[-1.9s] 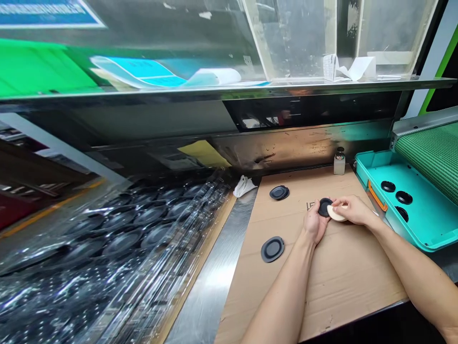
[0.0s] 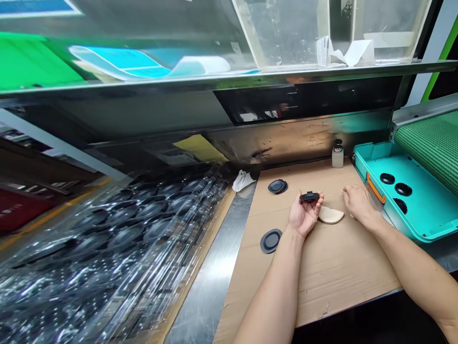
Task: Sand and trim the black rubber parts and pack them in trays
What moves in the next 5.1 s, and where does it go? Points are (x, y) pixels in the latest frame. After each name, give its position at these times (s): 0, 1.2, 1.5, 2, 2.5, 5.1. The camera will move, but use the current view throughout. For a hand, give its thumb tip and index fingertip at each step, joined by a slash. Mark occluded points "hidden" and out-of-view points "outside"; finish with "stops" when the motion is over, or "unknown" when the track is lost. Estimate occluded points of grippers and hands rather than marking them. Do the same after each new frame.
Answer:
black round rubber cap: (309, 198) (329, 208) (321, 196) (316, 197) (300, 197) hidden
cream half-round sponge: (331, 215) (331, 215) (331, 215) (331, 215) (332, 200) hidden
white cloth-wrapped trimming tool: (348, 194) (344, 193) (343, 193) (339, 193) hidden (362, 200)
left hand: (301, 191)/(319, 189) (323, 192)/(337, 206) (328, 196)/(318, 184) (330, 200)/(308, 180) (298, 191)/(300, 188) (425, 151)/(412, 147)
right hand: (346, 191)/(345, 193) (333, 199)/(330, 202) (345, 192)/(343, 193) (342, 194)/(341, 193) (333, 204)/(335, 199) (325, 211)/(326, 206)

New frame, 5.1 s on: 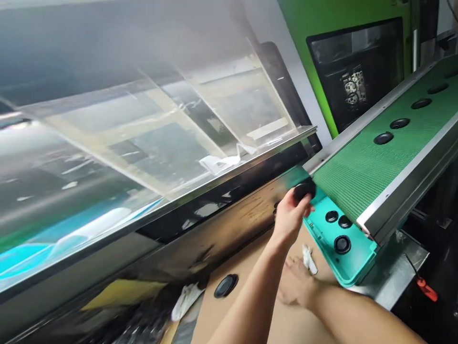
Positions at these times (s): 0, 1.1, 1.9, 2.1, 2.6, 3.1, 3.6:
black round rubber cap: (305, 190) (261, 278) (257, 282) (255, 284) (259, 281) (265, 279) (264, 282)
cream half-round sponge: hidden (236, 281) (264, 276) (260, 275) (224, 319) (225, 326) (232, 321)
left hand: (312, 197)/(307, 194) (255, 277)/(264, 267) (244, 281)/(255, 270) (244, 282)/(253, 271) (250, 280)/(260, 266) (255, 276)/(266, 266) (257, 277)/(266, 271)
right hand: (275, 289)/(278, 280) (261, 287)/(260, 275) (283, 271)/(283, 250) (278, 268)/(280, 251) (258, 289)/(260, 281) (256, 294)/(265, 290) (265, 288)/(268, 286)

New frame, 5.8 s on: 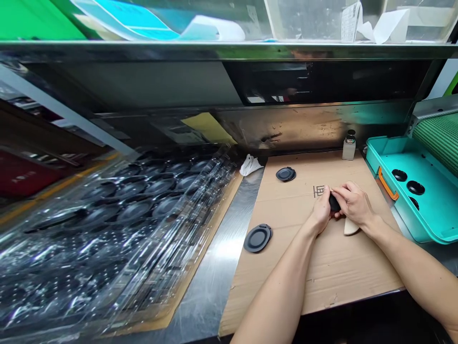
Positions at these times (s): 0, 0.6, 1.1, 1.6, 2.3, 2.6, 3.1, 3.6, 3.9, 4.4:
black round rubber cap: (334, 203) (334, 201) (331, 200) (334, 202) (340, 204) (339, 202) (322, 194) (325, 191) (329, 191) (325, 191)
white cloth-wrapped trimming tool: (345, 187) (346, 184) (346, 182) (348, 194) (348, 196) (348, 197) (348, 190) (361, 201) stops
left hand: (329, 183)/(341, 199) (327, 183)/(340, 193) (321, 185)/(338, 190) (325, 184)/(341, 196) (337, 187)/(346, 211) (336, 188)/(346, 208) (314, 188)/(328, 185) (335, 189)/(324, 178) (341, 196)/(318, 169) (321, 188)/(319, 185)
right hand: (335, 193)/(330, 191) (334, 191)/(332, 194) (347, 183)/(345, 187) (341, 193)/(337, 195) (344, 198)/(343, 203) (343, 197)/(342, 202) (347, 190)/(345, 192) (354, 183)/(353, 184) stops

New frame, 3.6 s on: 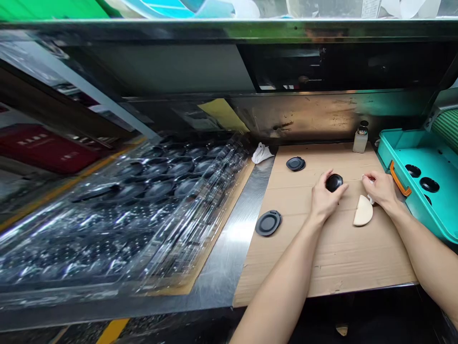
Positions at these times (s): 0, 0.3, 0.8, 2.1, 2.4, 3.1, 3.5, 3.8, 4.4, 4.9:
stack of black rubber caps: (296, 163) (296, 163) (296, 163) (331, 201) (337, 236) (350, 315) (353, 324) (350, 318) (349, 324) (351, 323)
left hand: (345, 182)/(334, 170) (351, 189)/(329, 160) (331, 180)/(328, 177) (328, 219)/(329, 200) unknown
right hand: (364, 178)/(363, 178) (364, 179)/(362, 180) (364, 179)/(362, 180) (355, 190)/(355, 187) outside outside outside outside outside outside

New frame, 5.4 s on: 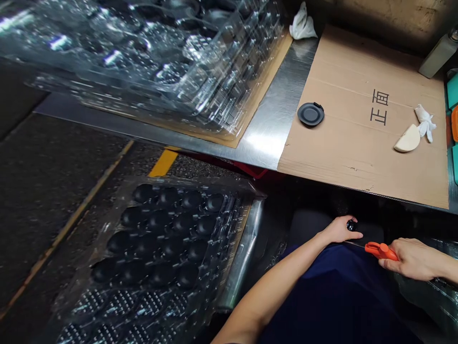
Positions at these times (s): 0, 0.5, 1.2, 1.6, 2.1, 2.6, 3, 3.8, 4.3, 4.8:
stack of black rubber caps: (352, 226) (350, 227) (347, 231) (343, 229) (340, 234) (338, 229) (340, 234) (351, 235) (349, 235) (292, 207)
orange air blow gun: (381, 251) (388, 247) (392, 245) (392, 251) (391, 252) (402, 256) outside outside hidden hidden
left hand: (363, 237)/(357, 223) (362, 235)/(358, 225) (360, 241)/(356, 229) (355, 236)/(351, 228) (353, 225)/(346, 227) (334, 209)/(347, 221) (340, 223)/(346, 223) (351, 220)/(357, 225) (354, 249)/(355, 221) (311, 228)/(314, 189)
right hand: (380, 260)/(400, 265) (386, 257)/(407, 263) (389, 254)/(411, 260) (388, 253)/(411, 260) (387, 263)/(409, 271) (395, 267)/(388, 261) outside (446, 220)/(454, 220) (413, 233)/(410, 225) (341, 141)/(337, 141)

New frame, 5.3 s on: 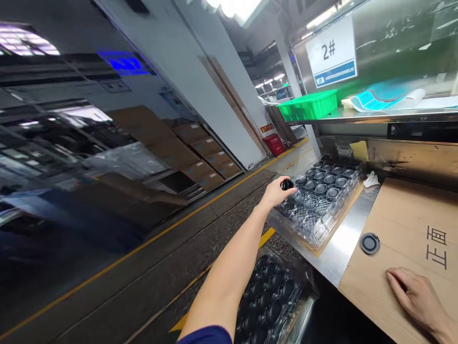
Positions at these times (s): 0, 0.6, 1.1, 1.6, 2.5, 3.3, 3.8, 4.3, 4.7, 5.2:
stack of black rubber caps: (287, 184) (299, 188) hidden hidden hidden hidden hidden hidden hidden hidden
black round rubber cap: hidden hidden hidden hidden (310, 179) (316, 193) (318, 194) (296, 170) hidden hidden
left hand: (296, 189)/(291, 180) (309, 196)/(301, 182) (328, 202)/(318, 188) (329, 199)/(325, 185) (307, 179)/(311, 180) (313, 194)/(317, 193) (315, 195)/(318, 195) (294, 175)/(293, 171) (303, 183)/(301, 183) (332, 192)/(333, 191)

